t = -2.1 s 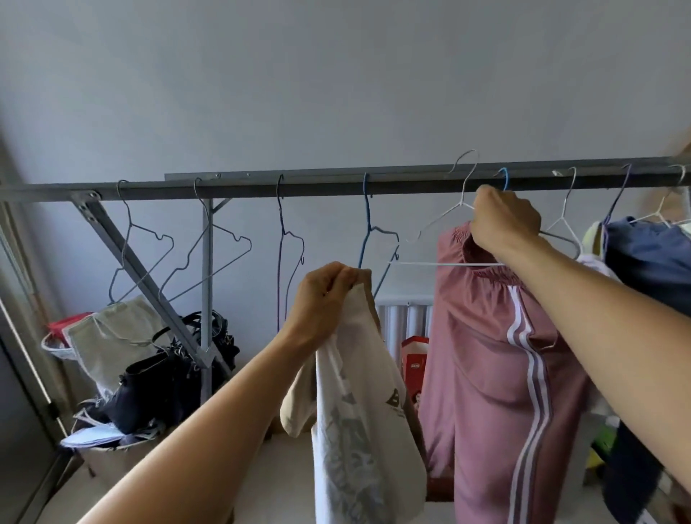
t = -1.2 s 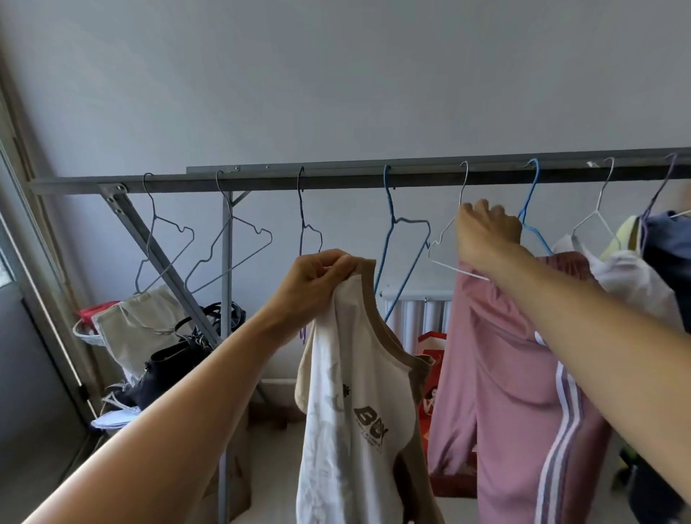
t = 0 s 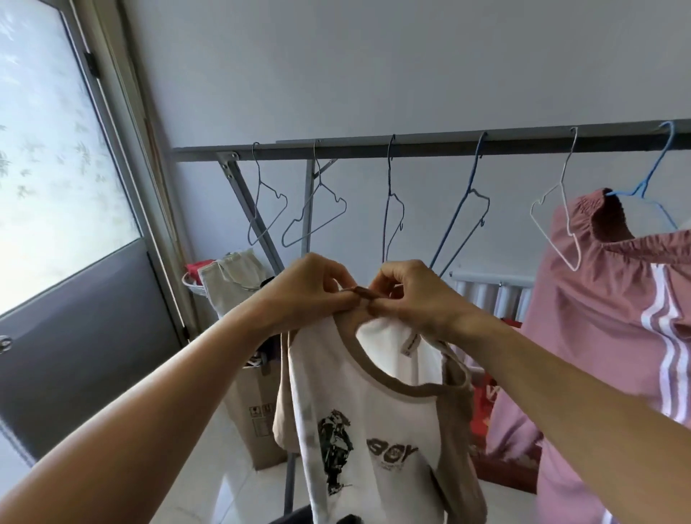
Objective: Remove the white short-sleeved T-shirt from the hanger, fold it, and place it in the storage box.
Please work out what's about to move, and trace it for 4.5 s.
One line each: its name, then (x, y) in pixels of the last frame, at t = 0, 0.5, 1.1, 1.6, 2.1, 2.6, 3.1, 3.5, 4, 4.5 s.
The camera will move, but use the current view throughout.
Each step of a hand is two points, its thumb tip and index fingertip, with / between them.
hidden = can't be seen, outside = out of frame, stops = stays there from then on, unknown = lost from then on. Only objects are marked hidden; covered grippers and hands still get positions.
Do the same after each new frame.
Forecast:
white T-shirt with brown sleeves: (373, 421) (314, 420) (308, 449) (258, 441) (202, 420) (192, 386) (201, 374) (206, 369) (231, 366) (249, 363)
left hand: (369, 295)/(361, 299) (244, 309)/(251, 317) (275, 351)/(276, 352) (261, 297)/(258, 303) (179, 299)/(174, 307) (115, 335)/(116, 342) (142, 281)/(145, 294) (143, 282)/(153, 290) (192, 283)/(191, 295) (220, 281)/(221, 293)
right hand: (359, 301)/(366, 299) (382, 311)/(368, 315) (354, 340)/(345, 337) (263, 353)/(274, 359) (275, 341)/(263, 348) (236, 282)/(239, 292) (264, 275)/(259, 287) (265, 259)/(262, 278) (252, 267)/(270, 287) (229, 278)/(233, 288)

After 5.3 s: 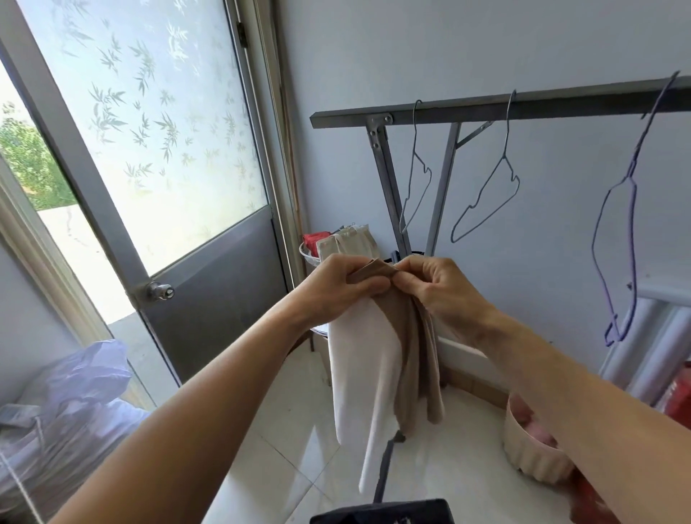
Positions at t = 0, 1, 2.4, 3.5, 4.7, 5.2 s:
white T-shirt with brown sleeves: (378, 362) (342, 342) (340, 346) (356, 379) (390, 359) (397, 375)
left hand: (388, 283)/(394, 277) (328, 241)/(328, 246) (269, 194)/(327, 226) (339, 293)/(314, 262) (346, 303)/(353, 303) (351, 313)/(342, 269)
right hand: (391, 274)/(381, 281) (425, 295)/(421, 304) (358, 292)/(349, 290) (382, 309)/(375, 281) (448, 282)/(404, 303) (436, 321)/(415, 310)

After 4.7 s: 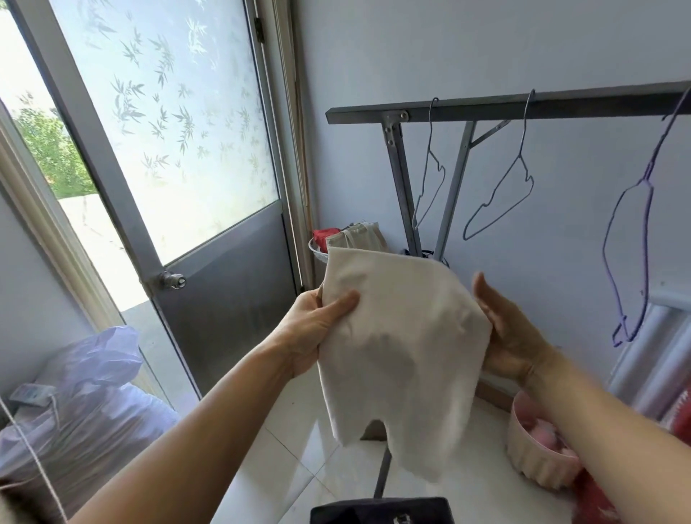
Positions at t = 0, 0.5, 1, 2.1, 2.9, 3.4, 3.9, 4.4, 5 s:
white T-shirt with brown sleeves: (399, 351) (406, 368) (404, 356) (388, 341) (394, 362) (384, 343) (350, 334) (337, 358) (351, 436)
left hand: (358, 295)/(365, 296) (363, 305)/(355, 262) (372, 342)/(370, 290) (332, 291)/(355, 295) (372, 285)/(379, 296) (355, 274)/(366, 301) (343, 355)/(316, 329) (319, 365)/(314, 334) (339, 451)/(336, 419)
right hand: (460, 277)/(415, 297) (446, 316)/(426, 305) (437, 315)/(423, 304) (438, 268)/(430, 265) (422, 283)/(401, 292) (400, 297)/(403, 291) (366, 333)/(367, 318) (351, 370)/(352, 333) (365, 434)/(360, 413)

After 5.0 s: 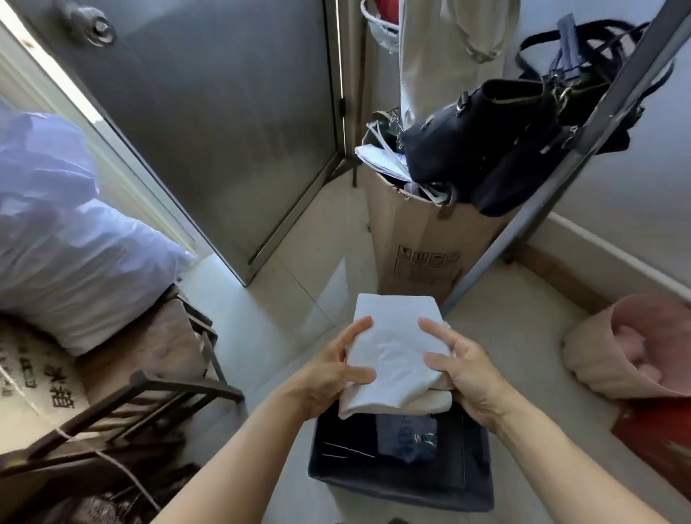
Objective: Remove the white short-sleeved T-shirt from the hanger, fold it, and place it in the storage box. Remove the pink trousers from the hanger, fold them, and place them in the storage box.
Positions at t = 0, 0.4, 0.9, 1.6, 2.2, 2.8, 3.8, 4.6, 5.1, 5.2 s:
white T-shirt with brown sleeves: (396, 354) (376, 405) (359, 421) (352, 413) (355, 422) (355, 422) hidden hidden hidden hidden
left hand: (374, 383)/(375, 325) (360, 427)/(363, 380) (345, 442)/(347, 402) (338, 430)/(326, 411) (382, 410)/(376, 394) (629, 518)/(620, 481) unknown
right hand: (420, 362)/(416, 322) (398, 423)/(395, 382) (376, 431)/(369, 400) (366, 435)/(365, 408) (393, 412)/(389, 395) (625, 511)/(604, 483) unknown

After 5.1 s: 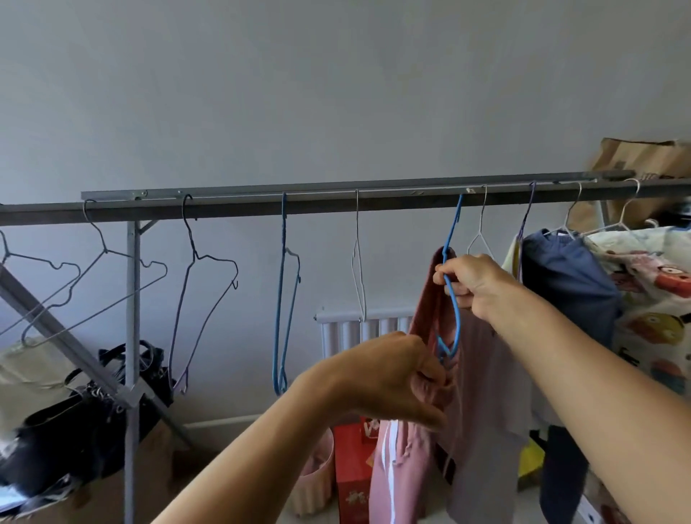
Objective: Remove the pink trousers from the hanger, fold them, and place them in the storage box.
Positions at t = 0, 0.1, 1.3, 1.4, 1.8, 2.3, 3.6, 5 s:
pink trousers with white stripes: (408, 432) (404, 417) (319, 435) (314, 449) (243, 487) outside outside outside
light blue hanger: (451, 294) (468, 302) (439, 294) (427, 298) (388, 291) stops
left hand: (444, 410)/(436, 400) (425, 384)/(405, 380) (305, 313)/(288, 303) (296, 316)/(279, 308) (160, 331)/(134, 316) (66, 417)/(48, 403) (170, 379)/(168, 378) (19, 380)/(47, 367)
right hand: (441, 272)/(440, 273) (449, 274)/(450, 265) (441, 273)/(443, 271) (405, 252)/(407, 243) (324, 423)/(326, 419) (278, 370)/(294, 376) (169, 366)/(178, 368) (148, 320)/(137, 318)

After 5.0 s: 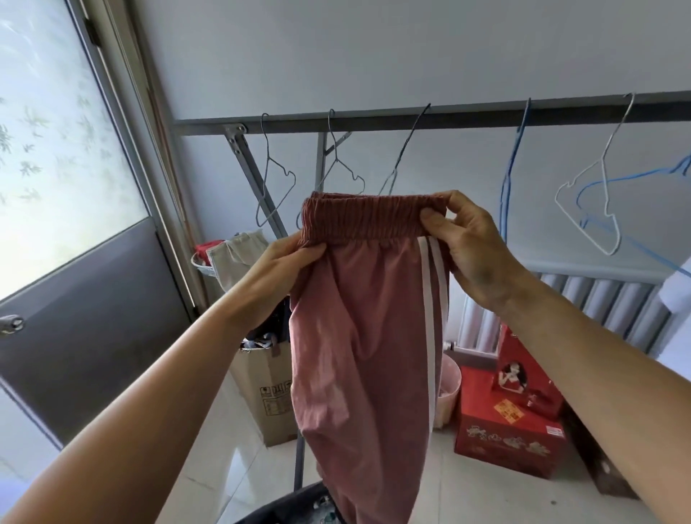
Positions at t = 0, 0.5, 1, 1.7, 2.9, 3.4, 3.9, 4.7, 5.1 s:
pink trousers with white stripes: (367, 357) (253, 369) (182, 364) (208, 361) (216, 355) (155, 404) (186, 405) (189, 373) (185, 366)
left hand: (321, 245)/(341, 239) (221, 262)/(231, 260) (138, 226)/(149, 242) (166, 314)/(181, 317) (136, 346)/(147, 342) (88, 310)/(105, 310) (49, 310)/(76, 327) (92, 310)/(39, 267) (58, 276)/(53, 256)
right hand: (419, 213)/(414, 209) (277, 227)/(286, 218) (236, 288)/(220, 291) (235, 235)/(212, 248) (266, 238)/(252, 253) (225, 311)/(227, 309) (213, 288)/(205, 297) (207, 278)/(208, 265) (208, 270)/(223, 221)

